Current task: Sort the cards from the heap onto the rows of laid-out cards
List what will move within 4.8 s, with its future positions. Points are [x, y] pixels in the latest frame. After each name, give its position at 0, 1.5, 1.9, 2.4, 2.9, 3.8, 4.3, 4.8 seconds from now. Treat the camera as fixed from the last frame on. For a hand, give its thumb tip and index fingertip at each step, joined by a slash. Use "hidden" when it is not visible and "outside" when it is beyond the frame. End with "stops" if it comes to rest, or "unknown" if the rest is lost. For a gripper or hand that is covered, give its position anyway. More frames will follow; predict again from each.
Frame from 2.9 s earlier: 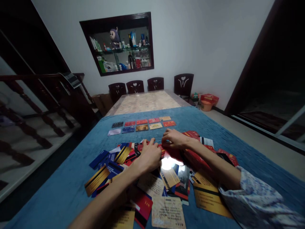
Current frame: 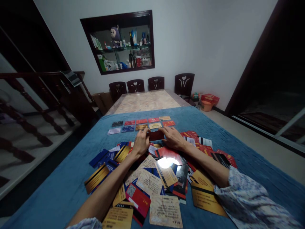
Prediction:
red card with lines of text: [156, 135] [151, 133] [146, 127] [143, 121] [142, 119] [142, 120] [142, 119] [144, 119]
left hand: [148, 136]/[151, 133] [144, 139]/[148, 131] [140, 133]/[143, 128] [137, 127]/[140, 123] [138, 124]/[140, 122] [136, 126]/[139, 124] [136, 125]/[139, 123] [141, 122]/[143, 121]
right hand: [164, 139]/[158, 131] [158, 137]/[156, 133] [152, 132]/[152, 128] [148, 125]/[148, 122] [147, 123]/[146, 121] [147, 123]/[147, 122] [147, 122]/[147, 121] [151, 120]/[149, 118]

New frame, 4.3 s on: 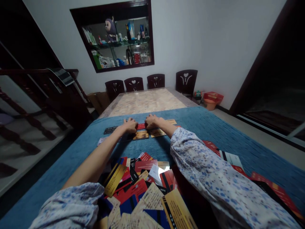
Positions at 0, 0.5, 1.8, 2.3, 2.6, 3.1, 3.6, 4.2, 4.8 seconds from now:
black card: hidden hidden [276, 198] [278, 202] [262, 184] [245, 165] [245, 164] [234, 158] [232, 154]
left hand: [134, 131]/[137, 128] [139, 128]/[143, 126] [210, 162]/[214, 164] [243, 196]/[270, 200] [241, 186]/[249, 185] [224, 168]/[225, 164] [222, 167]/[223, 168] [209, 154]/[220, 146] [208, 154]/[214, 145]
right hand: [148, 128]/[147, 126] [152, 124]/[150, 122] [215, 145]/[213, 147] [226, 151]/[221, 151] [229, 153]/[223, 152] [234, 169]/[225, 159] [235, 170]/[225, 159] [234, 155]/[222, 147] [230, 157]/[221, 142]

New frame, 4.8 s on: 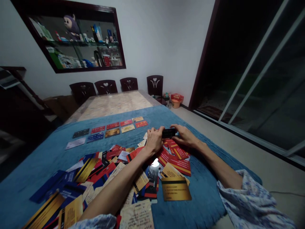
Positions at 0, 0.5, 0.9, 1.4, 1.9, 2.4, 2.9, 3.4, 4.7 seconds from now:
black card: [169, 133] [169, 131] [168, 131] [165, 133] [160, 137] [152, 139] [139, 141] [128, 143] [92, 139]
left hand: [160, 137]/[164, 131] [160, 137]/[163, 128] [163, 136]/[162, 129] [160, 140]/[160, 132] [154, 143]/[155, 136] [147, 144]/[148, 137] [135, 148]/[137, 141] [124, 150]/[126, 143] [87, 147]/[92, 140]
right hand: [173, 137]/[169, 128] [173, 136]/[169, 127] [173, 135]/[168, 126] [170, 137]/[166, 129] [165, 140]/[162, 133] [159, 141]/[155, 134] [149, 144]/[145, 137] [139, 145]/[135, 138] [102, 143]/[103, 136]

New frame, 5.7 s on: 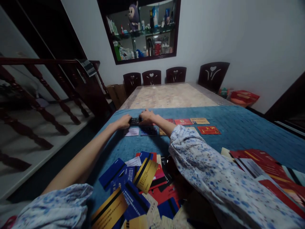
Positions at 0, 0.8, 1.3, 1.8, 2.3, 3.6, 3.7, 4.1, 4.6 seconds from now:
red card with gold emblem: hidden hidden hidden hidden hidden [239, 196] [239, 196] [235, 187] [229, 171]
right hand: [139, 125]/[141, 120] [140, 125]/[140, 122] [143, 123]/[141, 118] [160, 119]/[157, 120] [185, 127]/[182, 129] [238, 179]/[230, 177] [239, 182]/[229, 180] [236, 185]/[220, 170] [235, 167]/[222, 161]

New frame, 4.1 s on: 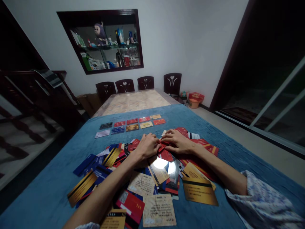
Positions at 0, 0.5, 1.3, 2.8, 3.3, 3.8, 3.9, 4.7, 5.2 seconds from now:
red card with gold emblem: [163, 149] [162, 143] [160, 137] [155, 134] [155, 135] [154, 135] [154, 135] [152, 133] [151, 132]
left hand: [161, 145]/[158, 147] [156, 142]/[160, 144] [152, 141]/[159, 140] [149, 136]/[153, 134] [147, 136]/[150, 135] [145, 138]/[150, 133] [145, 138]/[150, 133] stops
right hand: [164, 148]/[159, 144] [166, 140]/[162, 139] [166, 137]/[164, 138] [162, 137]/[159, 136] [163, 134]/[159, 134] [163, 136]/[158, 133] [163, 136]/[158, 132] [160, 135]/[155, 128] [159, 136]/[154, 128]

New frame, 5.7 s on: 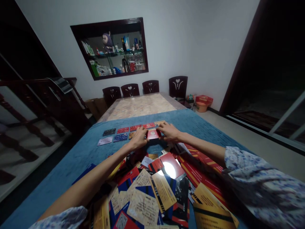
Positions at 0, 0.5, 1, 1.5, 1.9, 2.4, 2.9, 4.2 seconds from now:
red card with gold emblem: [153, 134] [150, 127] [148, 124] [148, 125] [148, 125] [149, 125] stops
left hand: [147, 140]/[148, 136] [146, 134]/[147, 129] [144, 129]/[145, 126] [144, 130]/[145, 128] [144, 130]/[145, 129] [144, 130]/[146, 127] [147, 128]/[150, 125] [182, 149]/[186, 146]
right hand: [161, 139]/[156, 133] [158, 132]/[155, 128] [155, 127]/[153, 124] [154, 128]/[152, 125] [154, 128]/[151, 125] [154, 128]/[152, 126] [160, 126]/[157, 125] [193, 146]/[193, 146]

